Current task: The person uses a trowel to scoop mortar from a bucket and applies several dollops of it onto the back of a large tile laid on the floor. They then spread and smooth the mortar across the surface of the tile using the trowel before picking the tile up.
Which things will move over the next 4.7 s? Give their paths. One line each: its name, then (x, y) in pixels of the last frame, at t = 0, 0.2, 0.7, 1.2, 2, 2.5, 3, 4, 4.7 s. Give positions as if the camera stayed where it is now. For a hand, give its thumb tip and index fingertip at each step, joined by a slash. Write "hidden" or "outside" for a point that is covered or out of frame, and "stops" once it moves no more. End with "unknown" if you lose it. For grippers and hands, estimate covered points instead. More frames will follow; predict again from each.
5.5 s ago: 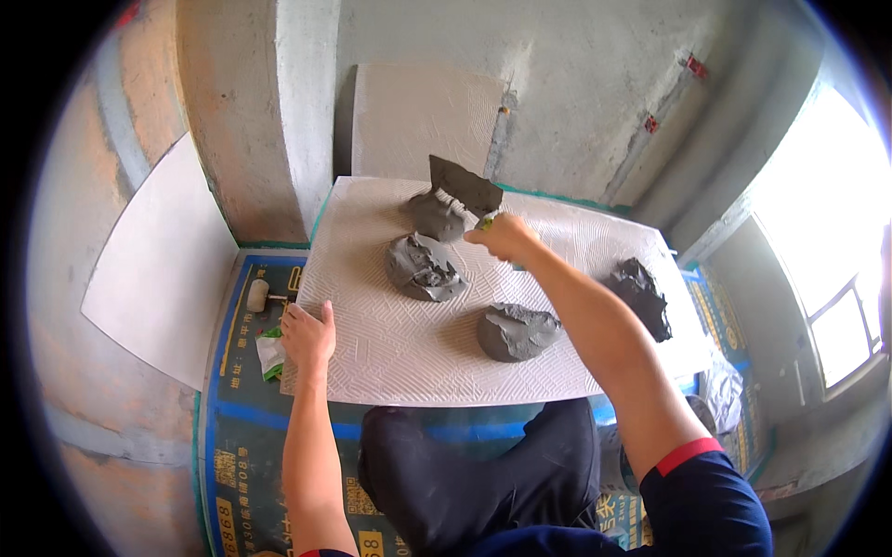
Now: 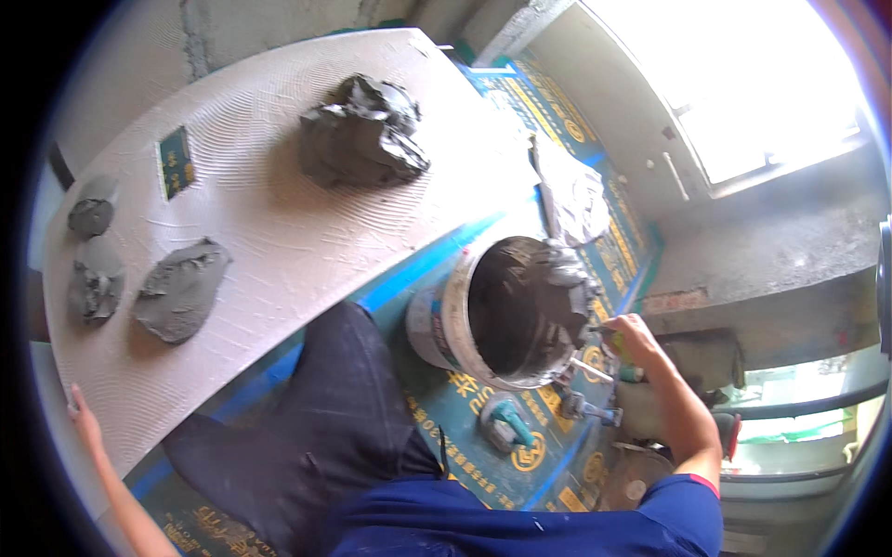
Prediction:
steel trowel with green handle: (571, 304) (579, 272) (149, 141) (80, 245) (516, 297) (476, 329) (516, 323) (434, 97) (354, 238)
left hand: (73, 390)/(64, 403) (75, 393)/(71, 411) (76, 386)/(73, 408) (77, 388)/(75, 405) (55, 376)/(59, 389) unknown
right hand: (609, 322)/(607, 341) (622, 302)/(618, 327) (211, 252)/(237, 218) (139, 370)/(190, 338) (518, 315)/(535, 323) (490, 326)/(497, 347) (557, 327)/(562, 343) (417, 165)/(433, 172) (371, 319)/(379, 306)

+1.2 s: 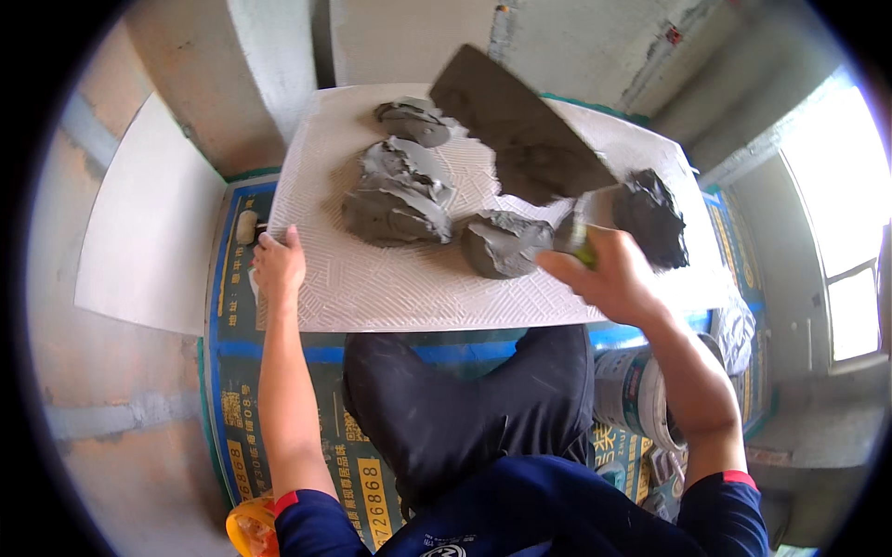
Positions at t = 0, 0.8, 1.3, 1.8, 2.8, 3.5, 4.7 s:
steel trowel with green handle: (537, 150) (686, 381) (649, 394) (679, 400) (706, 217) (635, 283) (570, 334)
left hand: (292, 226)/(265, 236) (240, 201)/(231, 214) (233, 215)/(221, 228) (208, 253)/(197, 247) outside outside/(395, 542) (350, 531)/(322, 492)
right hand: (549, 263)/(584, 273) (683, 395)/(688, 408) (660, 395)/(656, 414) (705, 413)/(701, 428) (691, 258)/(693, 267) (631, 339)/(634, 334) (534, 378)/(537, 384)

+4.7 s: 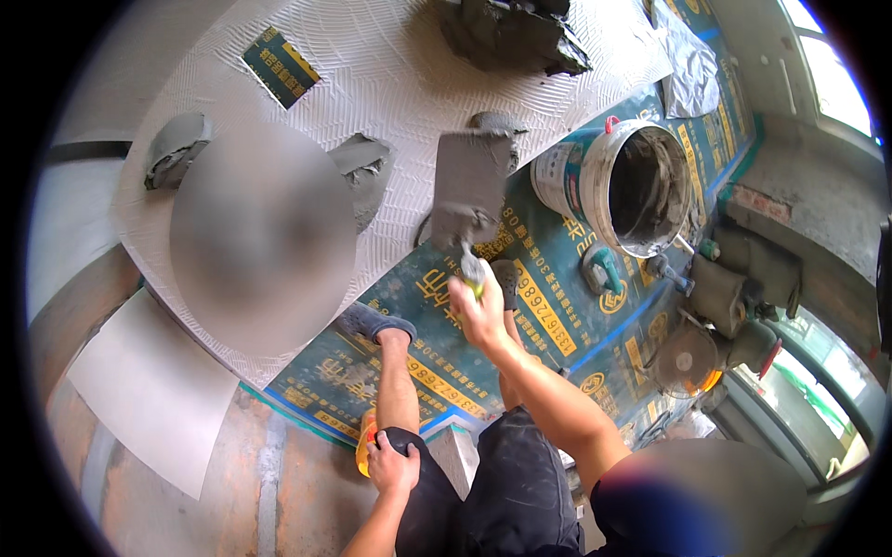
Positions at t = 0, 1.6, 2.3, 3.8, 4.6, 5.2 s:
steel trowel with green handle: (468, 209) (388, 239) (241, 165) (202, 152) (218, 215) (143, 229)
left hand: (410, 447)/(380, 435) (409, 431)/(387, 421) (408, 425)/(388, 416) (439, 392)/(419, 400) stops
right hand: (451, 283)/(459, 279) (415, 267)/(424, 299) (258, 187)/(295, 190) (190, 150)/(219, 169) (233, 209)/(243, 165) (143, 212)/(174, 221)

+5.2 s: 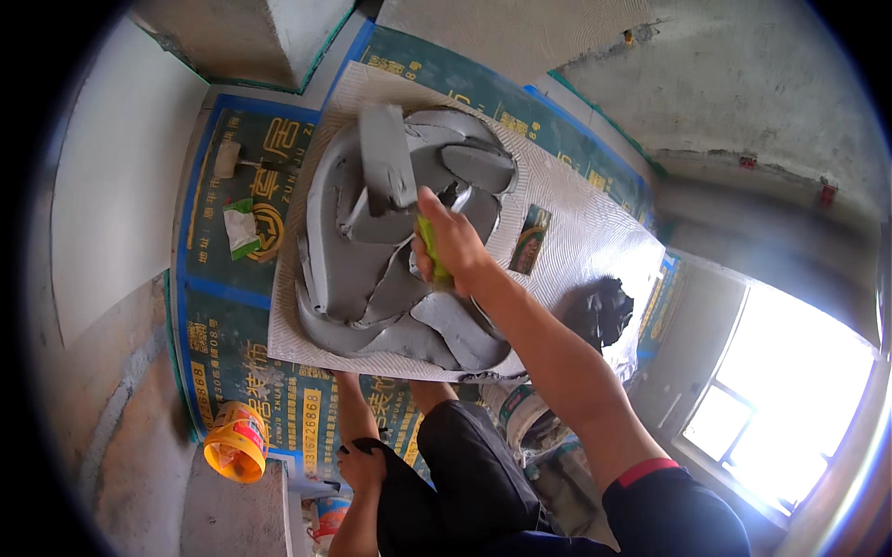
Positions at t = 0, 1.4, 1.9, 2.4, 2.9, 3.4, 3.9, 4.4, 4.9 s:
steel trowel with green handle: (394, 178) (466, 114) (456, 164) (400, 205) (396, 238) (416, 297) (469, 347) (451, 370) (313, 372)
left hand: (371, 452)/(345, 446) (376, 451)/(351, 448) (358, 449)/(334, 441) (350, 446)/(327, 436) (344, 444)/(323, 436) (348, 446)/(326, 437) (339, 445)/(318, 429) (336, 458)/(316, 443) (344, 466)/(319, 451)
right hand: (427, 190)/(424, 229) (468, 132)/(467, 154) (456, 207)/(474, 208) (417, 256)/(419, 257) (387, 275)/(380, 285) (419, 328)/(411, 346) (467, 369)/(456, 382) (443, 413)/(459, 410) (318, 423)/(335, 416)

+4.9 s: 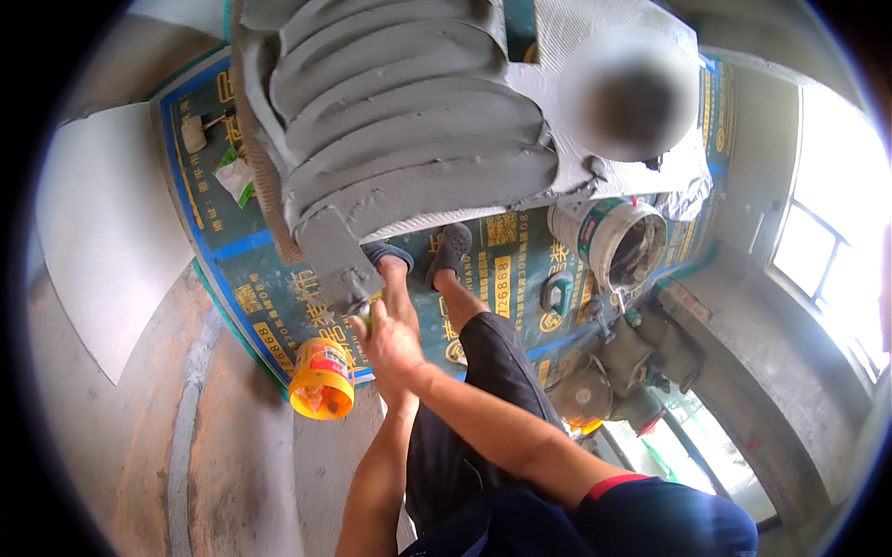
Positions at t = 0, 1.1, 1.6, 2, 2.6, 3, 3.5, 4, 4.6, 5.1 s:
steel trowel with green handle: (339, 265) (353, 281) (348, 288) (365, 144) (313, 129) outside (244, 150) (222, 0) (285, 212) (328, 212)
left hand: (415, 359)/(386, 352) (436, 371)/(412, 364) (441, 362)/(418, 357) (431, 351)/(408, 346) (415, 340)/(393, 333) (425, 329)/(401, 327) (440, 323)/(412, 323) (447, 315)/(421, 318) (443, 320)/(421, 322) (428, 334)/(408, 334)
right hand: (361, 318)/(381, 303) (408, 316)/(413, 303) (403, 316)/(403, 291) (398, 171)/(409, 139) (354, 120)/(384, 134) outside (273, 132)/(302, 120) outside (308, 203)/(320, 168) (369, 246)/(386, 218)

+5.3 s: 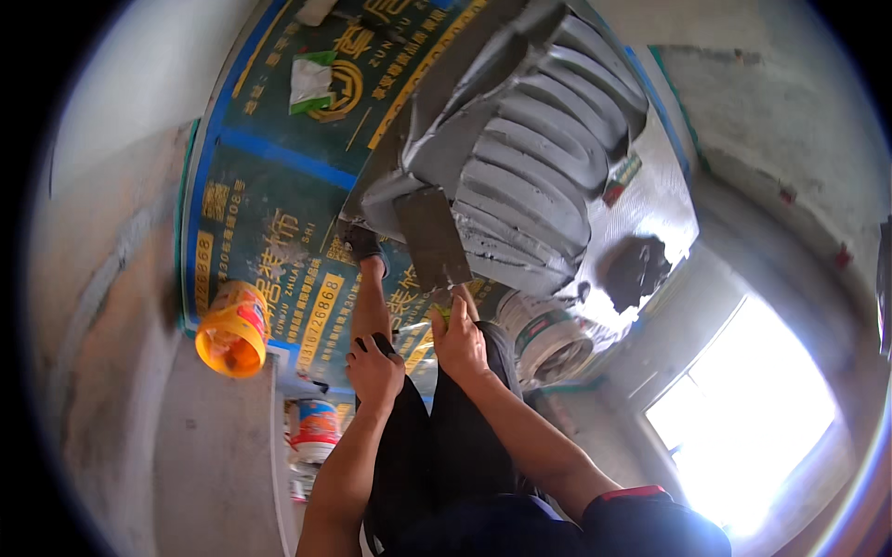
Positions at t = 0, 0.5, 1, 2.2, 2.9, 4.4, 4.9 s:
steel trowel with green handle: (435, 248) (459, 271) (515, 254) (622, 100) (661, 280) (544, 278) (609, 314)
left hand: (387, 357)/(368, 343) (363, 357)/(345, 339) (353, 361)/(335, 342) (383, 338)/(361, 321) (402, 341)/(379, 320) (402, 347)/(387, 321) (418, 352)/(402, 326)
right hand: (436, 314)/(458, 297) (446, 317)/(434, 320) (498, 284)/(480, 290) (605, 132)/(613, 124) (662, 309)/(647, 315) (541, 315)/(521, 322) (593, 335)/(594, 341)

